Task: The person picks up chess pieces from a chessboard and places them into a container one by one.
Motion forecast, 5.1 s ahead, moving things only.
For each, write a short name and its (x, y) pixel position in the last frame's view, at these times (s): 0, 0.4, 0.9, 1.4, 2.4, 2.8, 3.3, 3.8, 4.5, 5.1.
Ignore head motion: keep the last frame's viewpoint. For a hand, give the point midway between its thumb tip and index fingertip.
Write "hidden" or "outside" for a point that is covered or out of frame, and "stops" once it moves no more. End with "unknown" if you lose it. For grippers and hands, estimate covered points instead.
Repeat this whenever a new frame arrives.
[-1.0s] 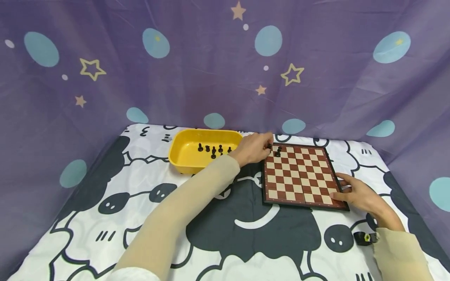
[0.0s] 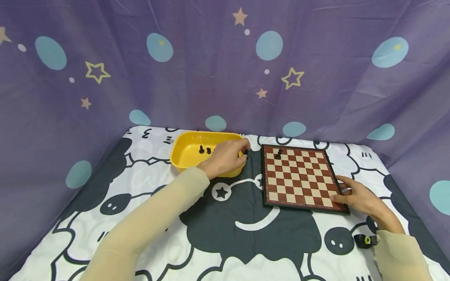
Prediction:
black chess piece: (245, 151) (229, 151) (212, 152) (208, 155) stops
left hand: (243, 153) (225, 151) (209, 151) (203, 152) (203, 153) (203, 153) (200, 151) (206, 151) (232, 150) (253, 152)

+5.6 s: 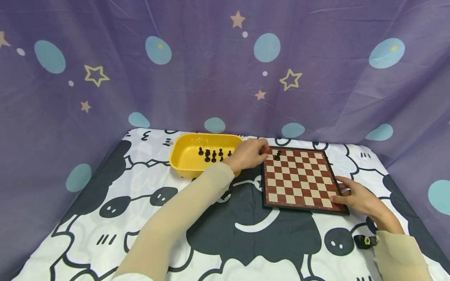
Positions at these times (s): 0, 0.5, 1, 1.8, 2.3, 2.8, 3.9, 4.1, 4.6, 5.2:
black chess piece: (278, 156) (278, 156) (278, 156) (277, 153) (278, 153) (279, 154) (264, 161) (256, 163) (240, 161) (215, 155)
left hand: (263, 154) (270, 153) (275, 153) (275, 152) (275, 152) (276, 154) (261, 163) (253, 164) (237, 161) (211, 157)

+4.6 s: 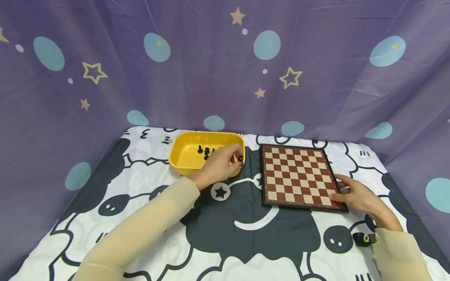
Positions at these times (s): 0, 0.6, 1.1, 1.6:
black chess piece: (240, 159) (215, 154) (197, 153) (198, 152)
left hand: (236, 159) (211, 155) (192, 153) (192, 151)

